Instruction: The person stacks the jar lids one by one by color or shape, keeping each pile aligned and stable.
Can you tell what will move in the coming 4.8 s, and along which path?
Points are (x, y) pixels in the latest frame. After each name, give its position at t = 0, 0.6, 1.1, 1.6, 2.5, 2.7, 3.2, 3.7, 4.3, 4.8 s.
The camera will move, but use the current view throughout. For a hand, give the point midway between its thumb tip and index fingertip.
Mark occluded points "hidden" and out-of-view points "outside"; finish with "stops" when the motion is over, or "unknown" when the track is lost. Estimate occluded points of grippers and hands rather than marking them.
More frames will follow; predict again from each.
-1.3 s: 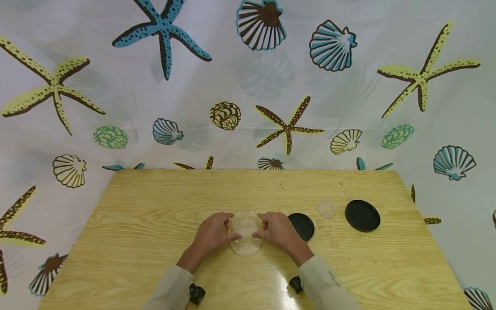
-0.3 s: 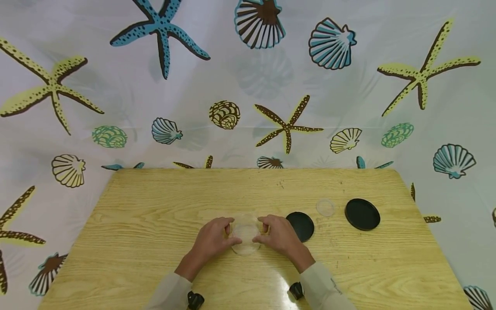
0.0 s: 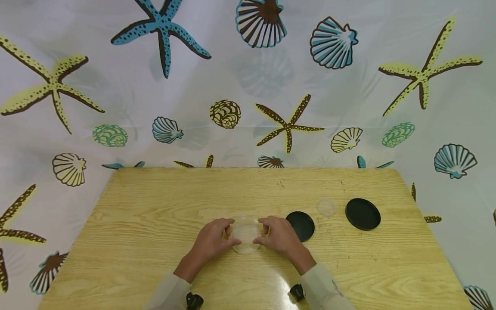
medium clear plastic jar lid: (246, 229) (245, 233) (245, 236) stops
left hand: (226, 224) (225, 228) (225, 230) (225, 234) (226, 236) (226, 236) (227, 235) (226, 235) (226, 229) (227, 221)
right hand: (242, 224) (241, 231) (242, 235) (245, 237) (244, 237) (244, 237) (244, 237) (243, 234) (244, 235) (248, 228)

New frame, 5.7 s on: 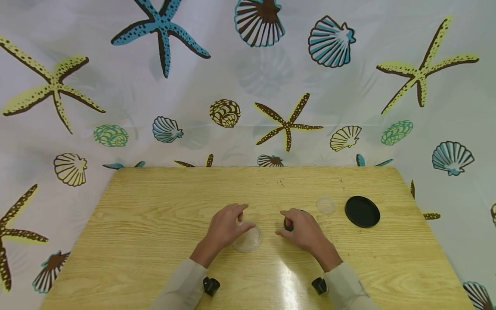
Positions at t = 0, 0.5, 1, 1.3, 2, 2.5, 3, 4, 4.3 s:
left hand: (239, 209) (246, 205) (256, 199) (262, 193) (273, 190) (284, 191) (289, 190) (297, 193) (296, 193)
right hand: (262, 217) (273, 212) (282, 209) (287, 206) (299, 200) (307, 199) (311, 198) stops

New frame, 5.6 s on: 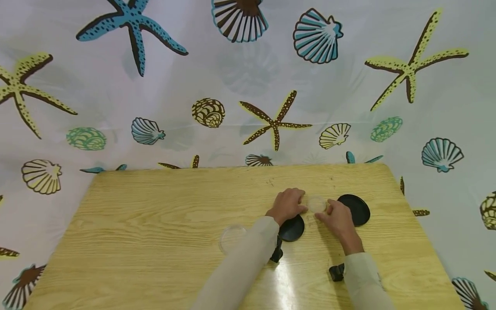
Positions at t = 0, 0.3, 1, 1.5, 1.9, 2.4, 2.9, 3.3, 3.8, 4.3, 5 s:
small clear plastic jar lid: (316, 204) (316, 204) (317, 204) (317, 204) (316, 204) (316, 203) (314, 201) (314, 198) (310, 197) (306, 195) (299, 195)
left hand: (285, 201) (285, 202) (288, 203) (289, 203) (289, 202) (289, 202) (290, 197) (289, 195) (286, 193) (281, 192) (276, 192)
right hand: (301, 202) (299, 207) (300, 208) (300, 209) (300, 209) (301, 202) (299, 199) (298, 197) (295, 196) (291, 194) (286, 194)

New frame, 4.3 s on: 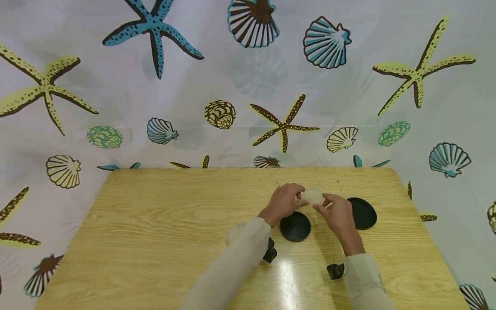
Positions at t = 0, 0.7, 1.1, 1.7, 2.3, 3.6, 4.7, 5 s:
small clear plastic jar lid: (312, 196) (306, 195) (302, 196) (295, 196) (283, 199) (266, 208) (254, 218) (252, 223)
left hand: (288, 193) (283, 193) (279, 192) (273, 193) (261, 198) (245, 205) (234, 216) (232, 220)
right hand: (298, 195) (293, 195) (289, 195) (283, 195) (271, 198) (257, 205) (245, 215) (244, 218)

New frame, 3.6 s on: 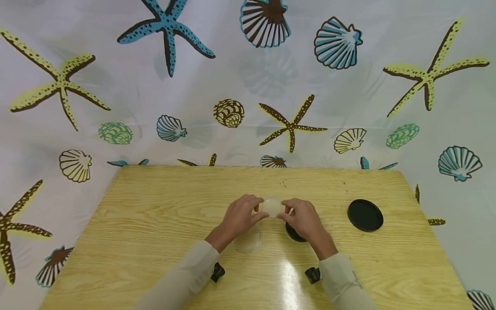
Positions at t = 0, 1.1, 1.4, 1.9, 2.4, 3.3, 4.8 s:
small clear plastic jar lid: (272, 207) (260, 217) (258, 221) (253, 224) (251, 228) (247, 233) (247, 234)
left hand: (251, 204) (240, 214) (238, 218) (235, 220) (233, 223) (230, 229) (230, 231)
right hand: (263, 204) (251, 213) (250, 217) (246, 219) (244, 222) (241, 228) (242, 234)

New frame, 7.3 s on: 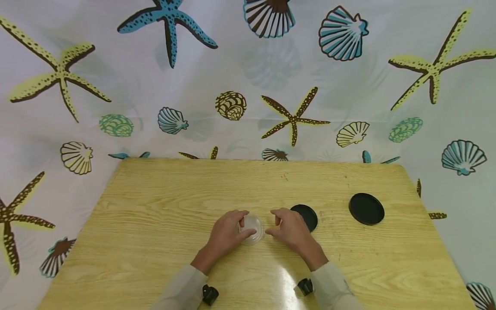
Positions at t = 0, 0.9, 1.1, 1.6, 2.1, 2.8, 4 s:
left hand: (240, 215) (258, 205) (260, 204) (264, 201) (272, 199) (280, 198) (293, 199)
right hand: (254, 214) (277, 206) (283, 205) (292, 205) (305, 204) (316, 202) (343, 203)

